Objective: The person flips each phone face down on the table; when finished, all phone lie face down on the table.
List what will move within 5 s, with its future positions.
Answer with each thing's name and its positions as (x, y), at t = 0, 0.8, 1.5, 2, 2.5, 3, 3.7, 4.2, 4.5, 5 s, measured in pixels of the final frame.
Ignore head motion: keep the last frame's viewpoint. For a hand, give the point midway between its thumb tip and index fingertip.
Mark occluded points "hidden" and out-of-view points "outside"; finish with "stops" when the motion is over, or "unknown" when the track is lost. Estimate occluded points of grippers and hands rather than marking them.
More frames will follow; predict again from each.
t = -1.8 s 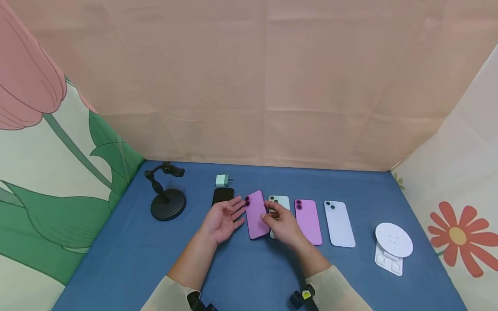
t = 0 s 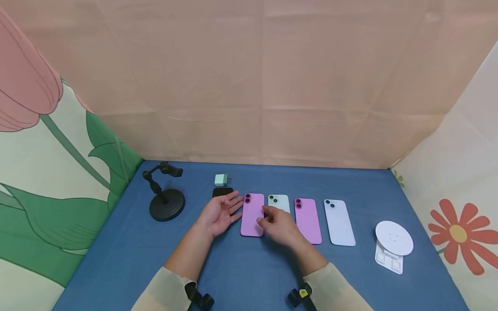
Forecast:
left hand: (232, 196) (217, 197) (200, 200) unknown
right hand: (257, 214) (242, 211) (227, 213) (222, 213) (222, 213) (222, 214) (222, 213) (216, 214) (217, 213) (221, 204)

